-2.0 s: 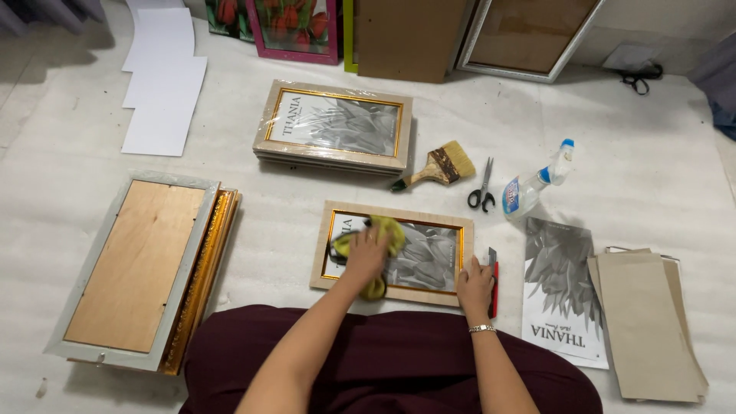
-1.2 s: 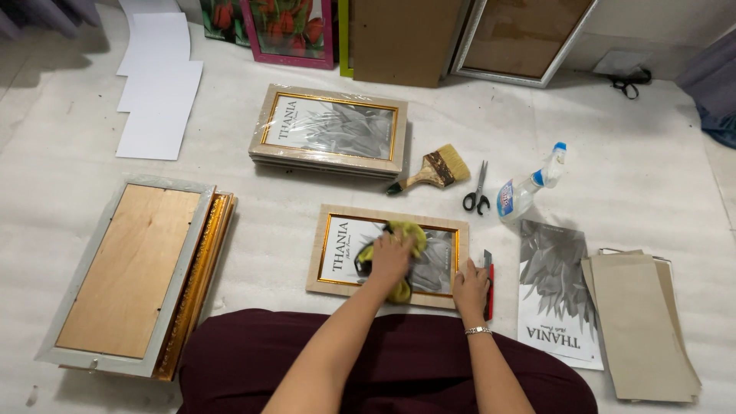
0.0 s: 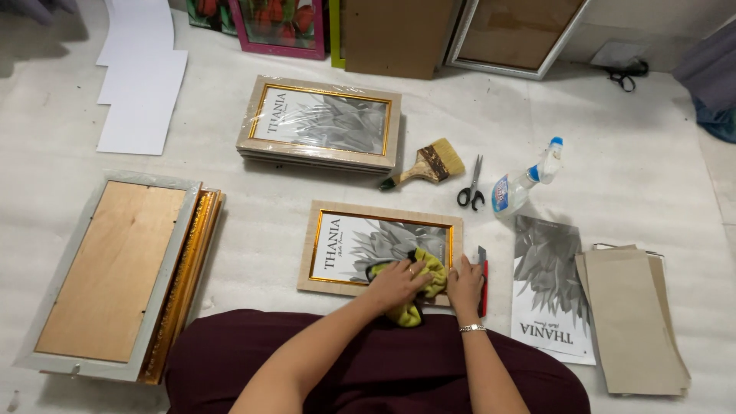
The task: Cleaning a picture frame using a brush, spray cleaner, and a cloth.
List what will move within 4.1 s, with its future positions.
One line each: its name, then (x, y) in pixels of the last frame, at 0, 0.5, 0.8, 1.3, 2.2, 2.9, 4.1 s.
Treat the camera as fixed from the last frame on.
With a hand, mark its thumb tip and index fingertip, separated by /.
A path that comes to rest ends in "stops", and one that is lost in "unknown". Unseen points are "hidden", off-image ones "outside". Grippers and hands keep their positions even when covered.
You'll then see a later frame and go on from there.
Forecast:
yellow cloth with black trim: (412, 282) (428, 254) (415, 280) (430, 235) (406, 237) (377, 239) (352, 269)
left hand: (415, 286)/(430, 274) (443, 264)/(442, 244) (429, 285)/(430, 277) (446, 243)/(451, 232) (413, 249)/(423, 235) (391, 237)/(397, 224) (360, 281)/(368, 258)

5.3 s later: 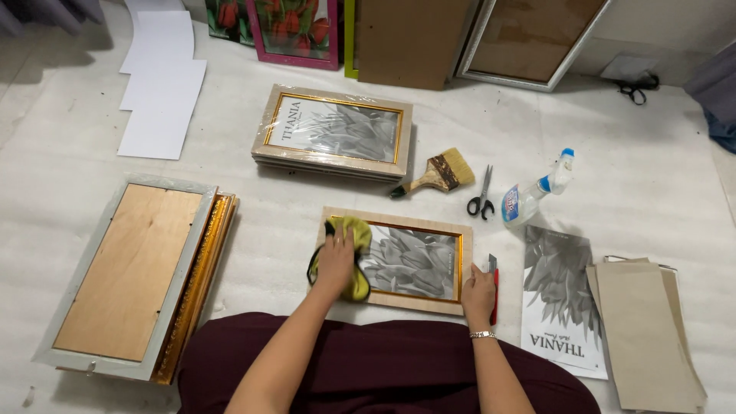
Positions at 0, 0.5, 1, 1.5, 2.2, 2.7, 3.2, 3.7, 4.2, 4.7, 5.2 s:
yellow cloth with black trim: (343, 253) (335, 279) (345, 243) (442, 263) (342, 266) (435, 271) (373, 274) (375, 274) (429, 282) (332, 275) (433, 283)
left hand: (346, 254)/(348, 229) (340, 283)/(343, 256) (350, 241)/(344, 218) (452, 256)/(455, 242) (346, 264)/(339, 243) (444, 280)/(450, 264) (373, 272)/(378, 256) (378, 268)/(379, 251) (439, 291)/(448, 282) (341, 276)/(341, 258) (449, 297)/(455, 285)

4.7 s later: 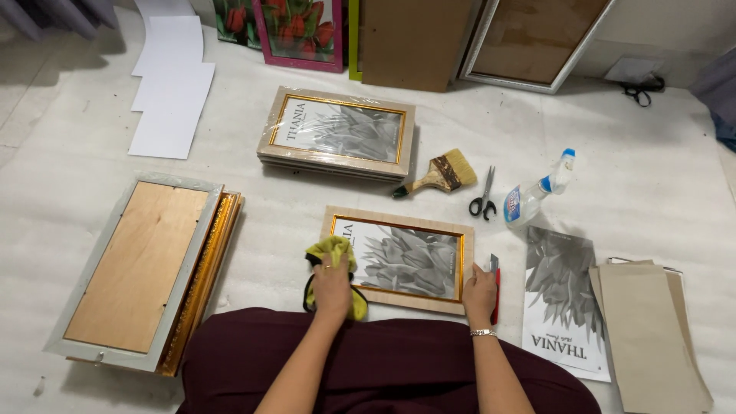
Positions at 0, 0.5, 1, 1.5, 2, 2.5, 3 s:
yellow cloth with black trim: (333, 271) (434, 281) (347, 282) (392, 281) (404, 279) (385, 263) (401, 266)
left hand: (343, 273)/(343, 255) (449, 296)/(456, 283) (348, 278)/(360, 278) (397, 286)/(407, 283) (408, 284)/(418, 277) (393, 268)/(398, 256) (403, 265)/(413, 254)

